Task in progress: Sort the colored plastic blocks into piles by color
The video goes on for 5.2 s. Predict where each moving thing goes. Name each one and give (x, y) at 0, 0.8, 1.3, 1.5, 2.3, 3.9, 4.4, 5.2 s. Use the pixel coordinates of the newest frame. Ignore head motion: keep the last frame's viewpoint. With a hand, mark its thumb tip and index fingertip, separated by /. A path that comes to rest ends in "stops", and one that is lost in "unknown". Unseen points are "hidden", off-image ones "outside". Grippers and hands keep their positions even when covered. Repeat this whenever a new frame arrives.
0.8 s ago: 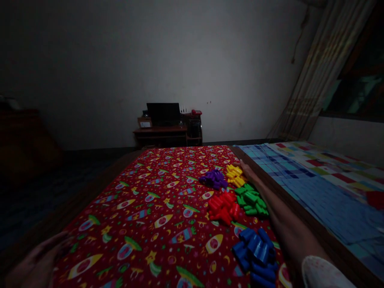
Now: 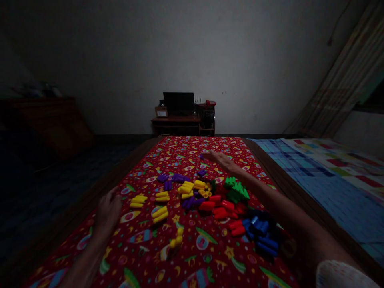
pile of colored plastic blocks: (210, 202) (201, 214) (184, 196) (181, 191) (181, 190) (160, 205) (154, 218) (159, 207)
left hand: (118, 195)/(120, 190) outside (209, 216)/(211, 214) (193, 210)/(197, 209) (174, 207)/(179, 188) (145, 184)/(154, 178) (151, 176)/(161, 170) (152, 219)/(148, 195)
right hand: (212, 153)/(200, 159) (228, 173)/(215, 175) unknown

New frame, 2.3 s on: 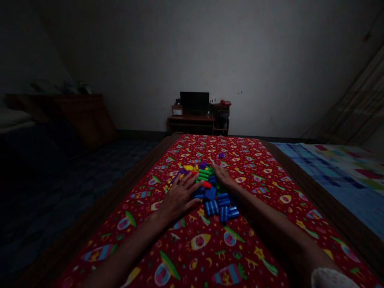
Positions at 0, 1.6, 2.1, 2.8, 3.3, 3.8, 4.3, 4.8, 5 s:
pile of colored plastic blocks: (203, 186) (183, 197) (179, 208) (183, 199) (185, 200) (184, 204) (191, 203) (185, 198) (188, 200)
left hand: (199, 200)/(204, 183) (173, 176)/(178, 171) (181, 168)/(188, 164) (179, 209)/(176, 186) (170, 175)/(166, 168) (180, 158)/(184, 163) (202, 218)/(209, 198) (190, 221)/(195, 199) (165, 205)/(165, 185)

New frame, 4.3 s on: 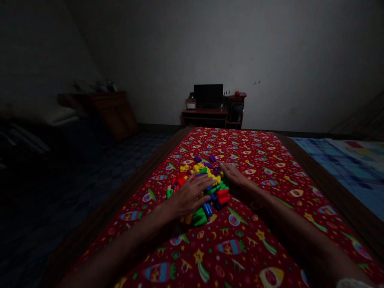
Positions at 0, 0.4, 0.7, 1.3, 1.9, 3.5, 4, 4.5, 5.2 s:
pile of colored plastic blocks: (201, 188) (196, 183) (198, 185) (193, 182) (193, 182) (224, 181) (230, 179) (229, 179) (232, 185)
left hand: (209, 198)/(216, 183) (200, 202)/(204, 184) (178, 186)/(179, 170) (164, 170)/(169, 163) (159, 168)/(168, 165) (234, 229)/(226, 192) (214, 151)/(212, 147) (230, 145)/(231, 151) (208, 163)/(210, 157)
right hand: (218, 165)/(213, 164) (206, 177)/(202, 168) (222, 219)/(216, 186) (269, 181)/(264, 176) (299, 185)/(295, 182) stops

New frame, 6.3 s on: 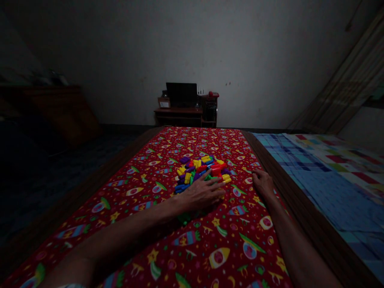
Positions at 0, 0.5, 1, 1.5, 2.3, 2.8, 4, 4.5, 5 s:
pile of colored plastic blocks: (202, 174) (202, 175) (198, 168) (197, 167) (202, 167) (194, 168) stops
yellow plastic block: hidden hidden hidden (227, 157) (227, 157) (228, 156) (235, 150) stops
yellow plastic block: hidden hidden hidden hidden hidden hidden hidden (223, 156) (231, 152)
left hand: (219, 201)/(224, 197) (207, 193)/(217, 185) (221, 188)/(224, 183) (218, 182)/(225, 177) (185, 167)/(186, 156) (161, 161)/(162, 155) (165, 164)/(168, 160) (167, 165)/(171, 161) (168, 165)/(172, 161)
right hand: (253, 174)/(250, 173) (253, 174)/(250, 173) (253, 174)/(249, 173) (253, 174)/(249, 173) (253, 174)/(250, 171) (226, 158)/(224, 154) (216, 167)/(215, 167) (222, 161)/(218, 157) (228, 153)/(230, 156)

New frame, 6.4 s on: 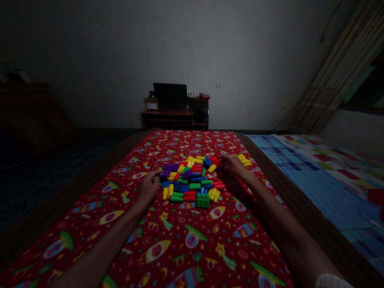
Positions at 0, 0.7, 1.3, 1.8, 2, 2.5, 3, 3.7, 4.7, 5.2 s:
yellow plastic block: (212, 169) (244, 161) (246, 163) (246, 163) hidden hidden hidden hidden hidden hidden
yellow plastic block: (199, 160) (199, 160) (199, 160) (202, 161) (222, 149) hidden hidden hidden hidden hidden
yellow plastic block: (190, 162) (190, 162) (190, 162) (190, 162) (190, 162) (190, 162) (191, 158) (248, 159) hidden hidden
yellow plastic block: hidden hidden hidden hidden hidden hidden hidden (197, 166) (214, 156) (249, 158)
right hand: (221, 163)/(218, 162) (243, 159)/(243, 159) (211, 166)/(209, 167) (205, 162)/(198, 156) (226, 151)/(222, 147) (235, 147)/(232, 146) (191, 161)/(184, 156) (251, 156)/(247, 154) (216, 156)/(217, 162) (251, 154)/(249, 157)

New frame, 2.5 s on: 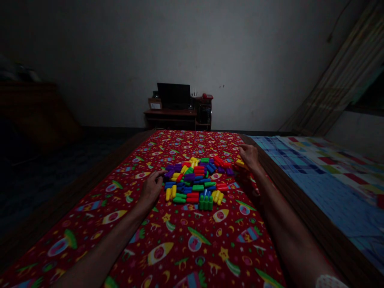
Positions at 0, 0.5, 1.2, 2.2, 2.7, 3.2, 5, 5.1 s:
yellow plastic block: (194, 162) (194, 158) (252, 161) hidden hidden hidden hidden hidden
yellow plastic block: hidden hidden (200, 167) (217, 157) (253, 160) hidden hidden hidden
yellow plastic block: (217, 197) (217, 197) (217, 197) (217, 197) (217, 197) (217, 197) (260, 159) (259, 160)
right hand: (239, 149)/(235, 148) (194, 162)/(187, 156) (255, 158)/(250, 155) (219, 158)/(220, 164) (255, 156)/(253, 158) (217, 194)/(217, 191) (263, 163)/(259, 160) unknown

